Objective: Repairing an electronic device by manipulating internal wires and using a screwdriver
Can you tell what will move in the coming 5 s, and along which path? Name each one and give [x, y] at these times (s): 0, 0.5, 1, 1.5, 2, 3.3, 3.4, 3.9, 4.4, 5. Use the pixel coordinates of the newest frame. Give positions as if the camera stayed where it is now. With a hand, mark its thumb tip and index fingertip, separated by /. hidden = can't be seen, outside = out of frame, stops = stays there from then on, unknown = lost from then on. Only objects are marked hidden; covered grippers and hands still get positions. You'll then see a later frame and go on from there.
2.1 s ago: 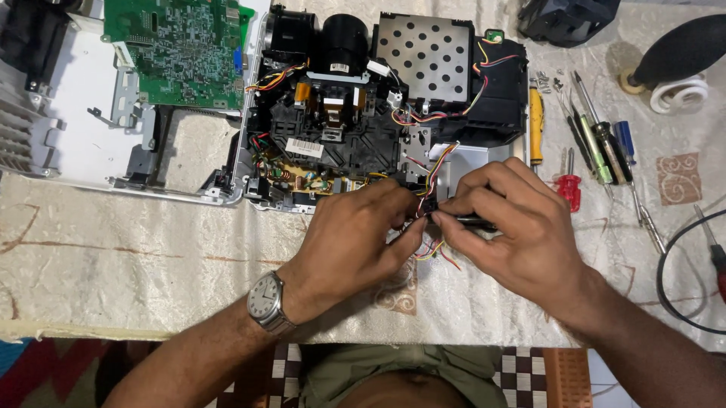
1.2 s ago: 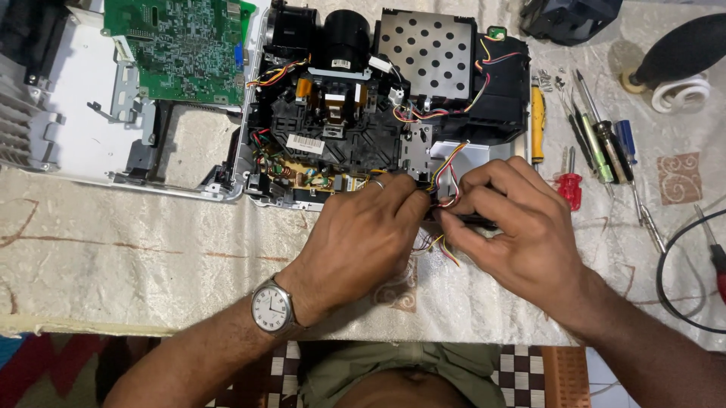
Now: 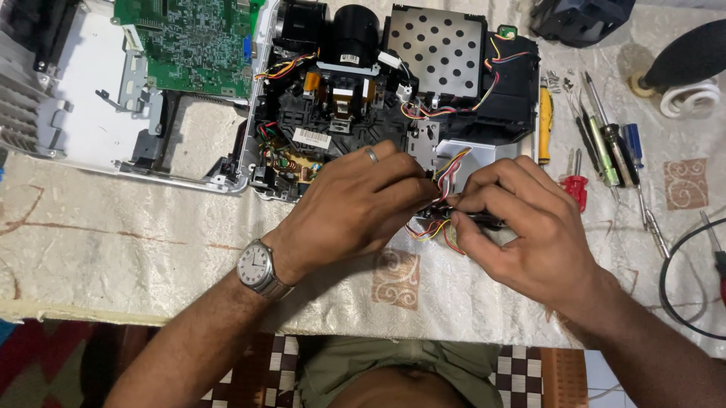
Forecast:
bundle of red, yellow and white wires with white connectors: [445, 188] [440, 188] [438, 187] [443, 187] [448, 180] [446, 178] [445, 178] [445, 174] [445, 171] [438, 174]
left hand: [427, 199]/[432, 190] [428, 199]/[414, 190] [420, 206]/[404, 190] [429, 192]/[431, 193] [437, 186]/[426, 183] [425, 197]/[414, 165] [427, 194]/[416, 168] [422, 197]/[425, 185] [418, 185]/[413, 181] [417, 204]/[419, 194]
right hand: [451, 210]/[461, 207] [453, 209]/[455, 203] [453, 208]/[455, 202] [456, 211]/[463, 206] [447, 208]/[447, 177] [468, 178]/[468, 174] [470, 175]/[474, 175] [466, 178]/[463, 166] [445, 183]/[444, 175] [438, 188]/[441, 183]

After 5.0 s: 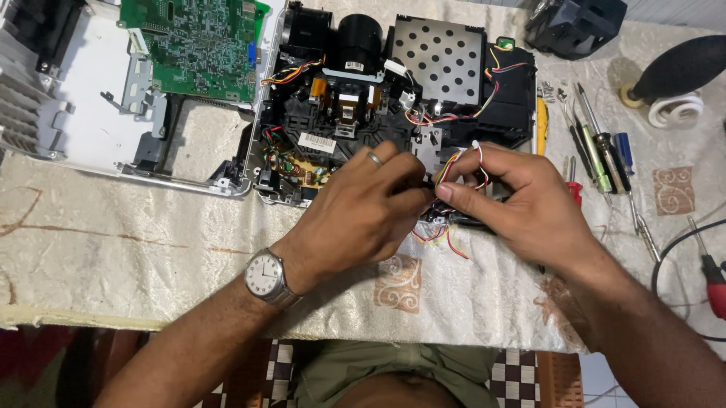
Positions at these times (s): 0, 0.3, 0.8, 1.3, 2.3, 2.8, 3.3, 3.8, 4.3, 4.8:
bundle of red, yellow and white wires with white connectors: [441, 178] [440, 177] [446, 170] [438, 179] [447, 176] [445, 176] [446, 185] [444, 193] [446, 192] [440, 192]
left hand: [420, 208]/[422, 198] [432, 211]/[423, 200] [425, 201]/[426, 193] [434, 208]/[422, 206] [427, 213]/[426, 199] [428, 189]/[419, 183] [400, 246]/[419, 220] [427, 213]/[428, 203] [439, 200]/[430, 196] [424, 202]/[422, 192]
right hand: [440, 192]/[443, 187] [439, 194]/[434, 182] [443, 176]/[452, 187] [437, 198]/[443, 191] [445, 187]/[449, 185] [448, 186]/[448, 180] [456, 248]/[473, 213] [460, 209]/[463, 190] [445, 223]/[450, 183] [456, 184]/[450, 168]

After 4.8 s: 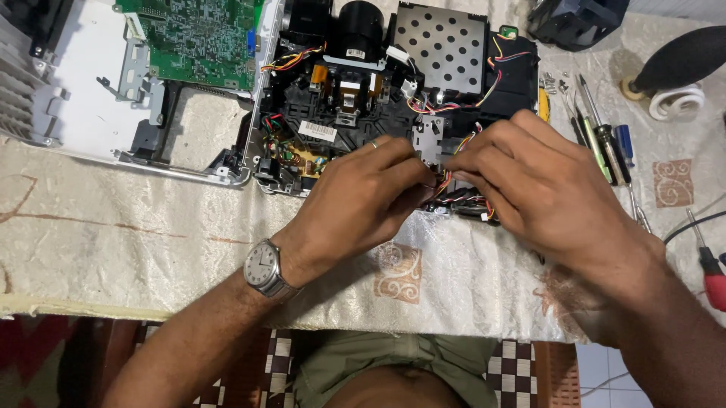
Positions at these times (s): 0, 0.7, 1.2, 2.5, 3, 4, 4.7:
bundle of red, yellow and white wires with white connectors: [444, 181] [440, 179] [444, 177] [447, 169] [454, 163] [459, 168] [463, 170]
left hand: [427, 192]/[426, 181] [434, 192]/[422, 184] [435, 190]/[427, 185] [435, 181]/[433, 180] [430, 186]/[453, 148] [449, 164]/[443, 164] [455, 195]/[453, 169]
right hand: [460, 173]/[454, 157] [442, 164]/[460, 153] [493, 181]/[460, 170] [473, 135]/[445, 131] [481, 118]/[448, 116] [502, 156]/[481, 154] [474, 130]/[457, 132]

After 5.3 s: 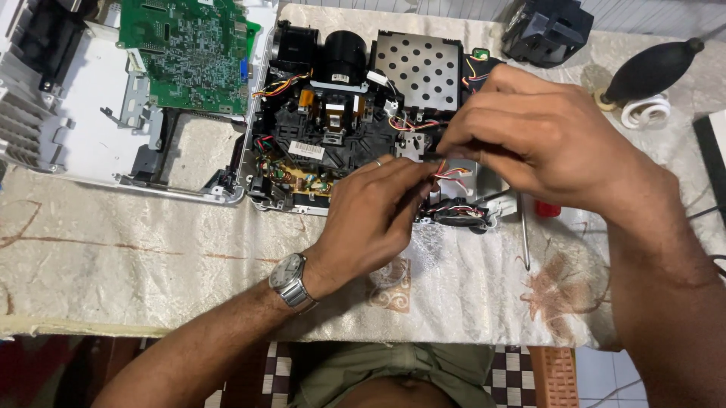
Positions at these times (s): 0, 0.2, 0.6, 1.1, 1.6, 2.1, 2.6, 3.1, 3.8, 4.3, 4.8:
bundle of red, yellow and white wires with white connectors: [447, 175] [444, 172] [441, 176] [435, 182] [429, 187] [434, 187] [443, 183] [442, 186] [433, 189] [439, 184] [448, 194]
left hand: [425, 189]/[440, 168] [429, 179]/[439, 162] [439, 172]/[433, 168] [439, 187]/[425, 181] [422, 182]/[429, 176] [441, 204]/[436, 190] [443, 187]/[436, 178] [451, 177]/[426, 165] [442, 181]/[439, 178] [459, 197]/[432, 183] [446, 191]/[422, 202]
right hand: [461, 142]/[450, 145] [467, 147]/[454, 150] [458, 188]/[448, 174] [439, 183]/[430, 212] [428, 168]/[426, 161] [434, 154]/[442, 144] [451, 161]/[450, 150] [468, 206]/[467, 199] [437, 179]/[446, 171] [443, 161]/[449, 160] [443, 179]/[467, 196]

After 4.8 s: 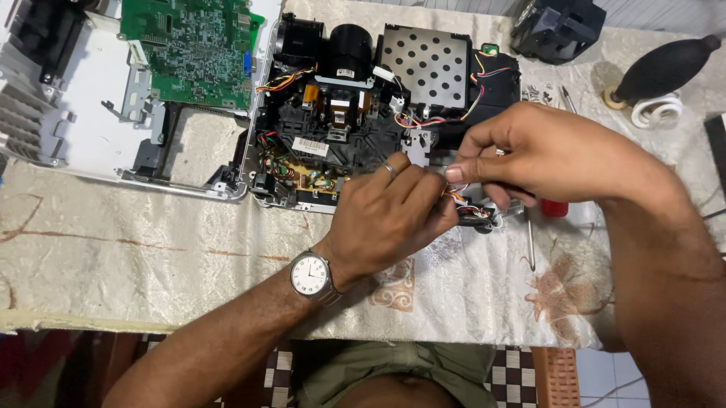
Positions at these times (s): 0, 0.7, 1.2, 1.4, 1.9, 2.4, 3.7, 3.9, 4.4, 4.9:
bundle of red, yellow and white wires with white connectors: [453, 192] [440, 180] [431, 187] [429, 188] [439, 170] [428, 175] [426, 179] stops
left hand: [451, 189]/[427, 200] [434, 164]/[421, 177] [438, 164]/[421, 166] [438, 171]/[432, 165] [443, 178]/[434, 166] [428, 161]/[425, 157] [405, 151]/[410, 153] [402, 149]/[409, 151] [411, 164]/[403, 155] [405, 166]/[401, 159]
right hand: [447, 177]/[472, 194] [448, 209]/[469, 219] [444, 183]/[438, 172] [434, 175]/[429, 164] [428, 152]/[430, 147] [449, 164]/[443, 154] [429, 171]/[423, 160] [432, 174]/[422, 162] [430, 173]/[430, 159] [427, 171]/[430, 141]

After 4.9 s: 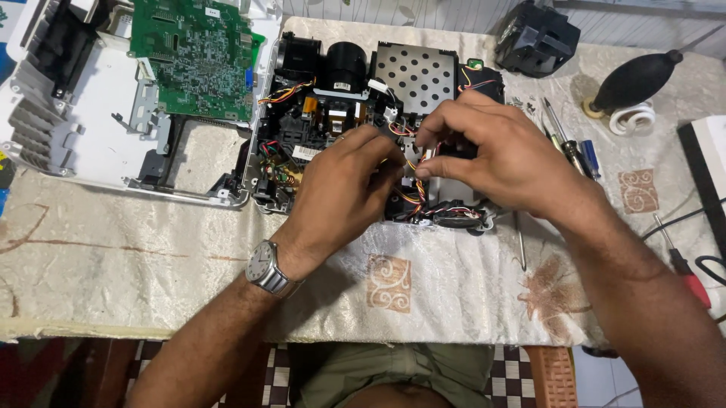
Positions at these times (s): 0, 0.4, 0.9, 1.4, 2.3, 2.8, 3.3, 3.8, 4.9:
bundle of red, yellow and white wires with white connectors: [420, 186] [418, 175] [420, 171] [423, 168] [437, 158] [432, 161] [423, 173] stops
left hand: [400, 170]/[397, 164] [383, 170]/[396, 161] [432, 180]/[424, 171] [421, 176]/[421, 178] [421, 188]/[435, 150] [428, 180]/[431, 158] [417, 179]/[419, 167] [420, 175]/[418, 167] [413, 173]/[414, 170]
right hand: [421, 176]/[423, 147] [426, 155]/[423, 131] [423, 161]/[423, 132] [425, 152]/[427, 126] [436, 138]/[434, 127] [429, 147]/[427, 128] [427, 166]/[418, 128] [427, 139]/[433, 108] [410, 135]/[419, 102]

